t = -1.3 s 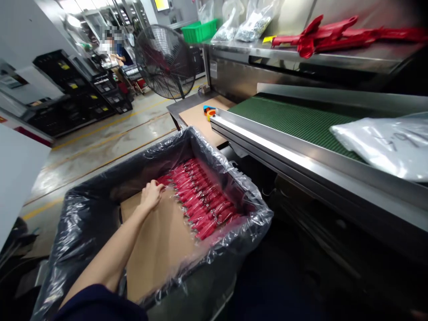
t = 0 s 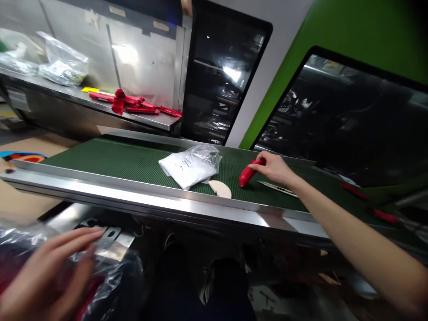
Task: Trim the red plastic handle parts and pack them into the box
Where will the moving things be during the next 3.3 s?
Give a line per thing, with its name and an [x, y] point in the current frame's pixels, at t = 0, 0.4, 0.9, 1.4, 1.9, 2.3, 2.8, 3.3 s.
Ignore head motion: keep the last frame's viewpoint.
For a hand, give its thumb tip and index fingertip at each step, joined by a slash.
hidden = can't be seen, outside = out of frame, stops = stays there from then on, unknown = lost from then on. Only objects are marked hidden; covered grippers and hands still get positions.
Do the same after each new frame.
red plastic handle part: [249, 172] [197, 238] [192, 238] [186, 238] [205, 282] [217, 279] [225, 272] [242, 255]
small clear plastic bag: hidden hidden hidden [210, 238] [229, 283] [229, 268] [237, 268] [220, 282]
left hand: [110, 254]/[123, 236] [198, 248]/[201, 214] unknown
right hand: [249, 163]/[254, 164] [210, 193]/[210, 201] [201, 177]/[203, 173] [224, 285]/[208, 285] [233, 259]/[228, 264] [237, 263]/[236, 268] [243, 265]/[248, 268] [264, 267]/[257, 262]

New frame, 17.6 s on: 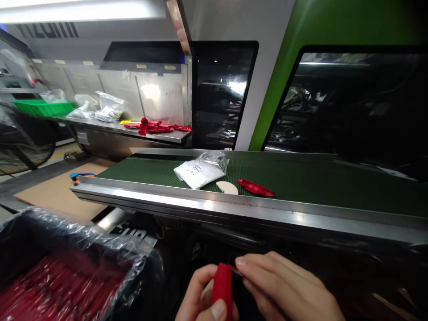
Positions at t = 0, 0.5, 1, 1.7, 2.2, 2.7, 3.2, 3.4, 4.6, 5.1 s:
red plastic handle part: hidden hidden [234, 296] [229, 263] [226, 249] [227, 248] [228, 256] [228, 259] [234, 285] [232, 296]
metal trimming scalpel: hidden [241, 273] [248, 290] [247, 313] [252, 276] [252, 236] [262, 242] [268, 237] [262, 250] [267, 256]

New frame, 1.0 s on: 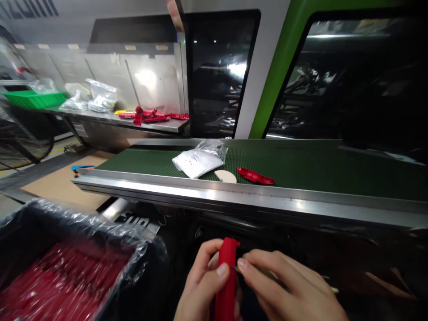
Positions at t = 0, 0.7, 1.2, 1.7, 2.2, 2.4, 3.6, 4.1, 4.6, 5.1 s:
red plastic handle part: [226, 278] [223, 248] [221, 234] [221, 235] [221, 243] [221, 247] [225, 271] [222, 281] [237, 303] [219, 288]
metal trimming scalpel: [241, 272] [237, 282] [242, 249] [244, 215] [253, 220] [259, 217] [254, 228] [258, 234] [269, 215] [256, 237]
left hand: [227, 260]/[228, 249] [223, 220]/[226, 217] [218, 211]/[223, 210] [239, 227]/[226, 218] [241, 237]/[227, 226] [246, 253]/[230, 238] [228, 247]/[246, 245] [224, 240]/[257, 253] [234, 256]/[266, 283] [224, 249]/[256, 252]
right hand: [257, 278]/[240, 267] [258, 290]/[235, 283] [253, 258]/[232, 250] [257, 226]/[240, 211] [258, 232]/[238, 220] [262, 225]/[245, 212] [270, 237]/[252, 223] [264, 240]/[245, 235] [272, 229]/[256, 218] [265, 247]/[244, 240]

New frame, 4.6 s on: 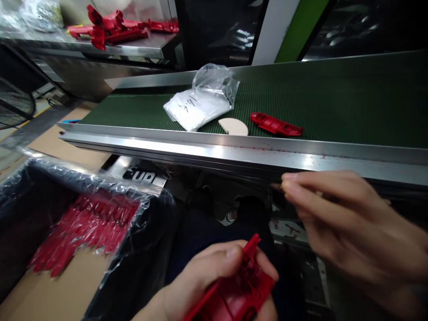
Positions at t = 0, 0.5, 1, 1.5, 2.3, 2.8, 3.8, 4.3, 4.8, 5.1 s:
red plastic handle part: [233, 291] [210, 277] [216, 293] [215, 272] [229, 266] [211, 206] [320, 59] [336, 107] stops
red plastic handle part: [276, 125] [276, 125] [276, 125] [276, 125] [276, 125] [276, 125] [276, 125] [270, 123] [271, 137] [240, 226]
metal trimming scalpel: [294, 189] [266, 213] [263, 199] [282, 198] [296, 205] [246, 251] hidden hidden [345, 200] [294, 192]
left hand: [232, 234]/[274, 274] [221, 222]/[266, 243] [234, 242]/[274, 283] [222, 218]/[264, 232] [223, 220]/[249, 216] [198, 183]/[217, 169] [385, 19]/[355, 9] [291, 120]/[301, 109] [301, 101]/[302, 70] [237, 195]/[247, 184]
right hand: [293, 206]/[274, 196] [276, 224]/[249, 218] [283, 209]/[262, 200] [271, 205]/[260, 186] [265, 199]/[264, 205] [258, 272]/[228, 260] unknown

